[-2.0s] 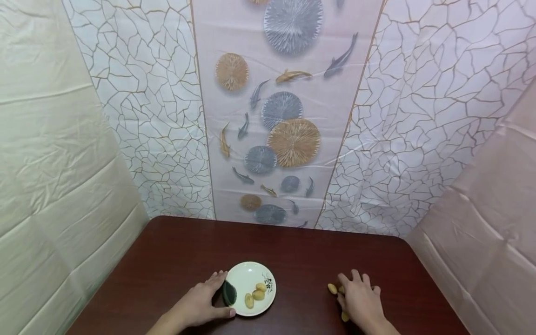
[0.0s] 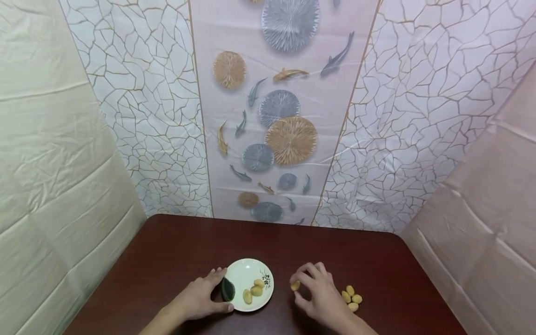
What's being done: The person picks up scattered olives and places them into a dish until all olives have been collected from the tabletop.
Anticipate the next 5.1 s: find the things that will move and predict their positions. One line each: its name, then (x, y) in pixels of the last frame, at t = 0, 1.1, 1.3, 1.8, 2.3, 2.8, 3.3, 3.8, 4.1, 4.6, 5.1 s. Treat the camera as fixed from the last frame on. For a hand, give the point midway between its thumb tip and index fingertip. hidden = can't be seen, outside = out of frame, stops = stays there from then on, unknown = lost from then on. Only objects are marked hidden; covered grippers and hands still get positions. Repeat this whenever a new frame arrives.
yellow olive: (296, 286) (272, 287) (271, 287) (268, 288) (262, 289) stops
right hand: (299, 288) (275, 287) (274, 287) (271, 288) (274, 286) (288, 286) (307, 292) (317, 293) (325, 294) (335, 303) (338, 311)

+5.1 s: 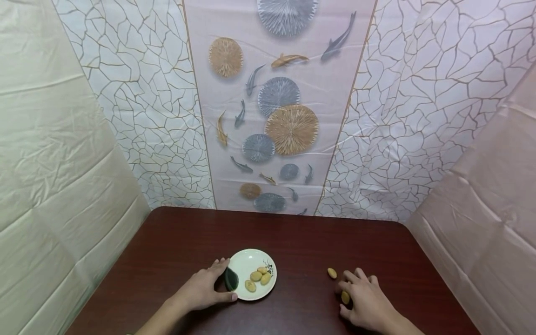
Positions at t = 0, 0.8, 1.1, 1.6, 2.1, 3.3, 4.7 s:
yellow olive: (345, 297) (345, 297) (339, 293) (323, 290) (307, 284) (269, 286) (259, 286)
right hand: (341, 299) (341, 298) (337, 296) (323, 292) (308, 286) (271, 287) (281, 280)

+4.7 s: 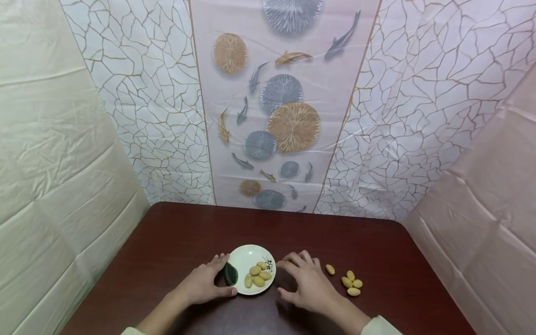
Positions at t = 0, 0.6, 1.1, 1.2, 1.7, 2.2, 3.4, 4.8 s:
yellow olive: (330, 269) (330, 269) (330, 269) (330, 269) (330, 269) (330, 268) (312, 266) (273, 267)
right hand: (281, 275) (300, 277) (319, 275) (322, 274) (332, 272) (334, 270) (316, 267) (278, 266)

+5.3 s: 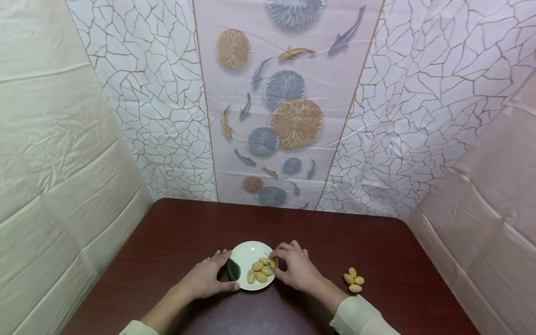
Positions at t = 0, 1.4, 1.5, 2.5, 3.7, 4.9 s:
yellow olive: (348, 278) (348, 278) (348, 278) (348, 278) (349, 280) (311, 268)
right hand: (277, 263) (310, 265) (314, 266) (341, 274) (346, 278) (310, 268)

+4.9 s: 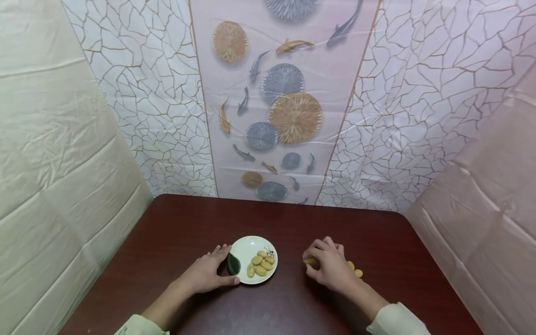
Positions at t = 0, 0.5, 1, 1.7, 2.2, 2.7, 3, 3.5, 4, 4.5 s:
yellow olive: (310, 262) (291, 258) (273, 256) (252, 257) (248, 259) (245, 251) stops
right hand: (309, 262) (292, 260) (274, 257) (254, 258) (251, 259) (258, 259) (275, 259) (303, 264) (329, 262) (349, 262)

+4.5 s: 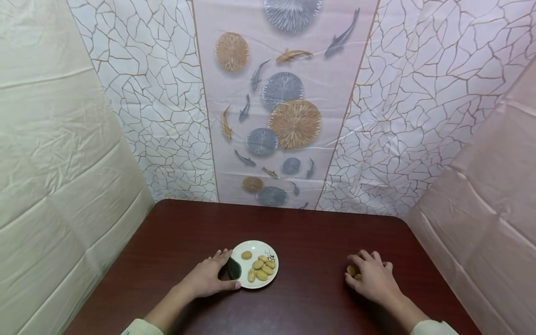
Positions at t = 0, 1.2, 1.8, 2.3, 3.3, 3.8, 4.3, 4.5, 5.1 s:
yellow olive: (351, 271) (337, 265) (309, 260) (290, 259) (262, 260) (253, 262) (249, 264) stops
right hand: (349, 266) (339, 265) (310, 259) (293, 260) (265, 262) (257, 263) stops

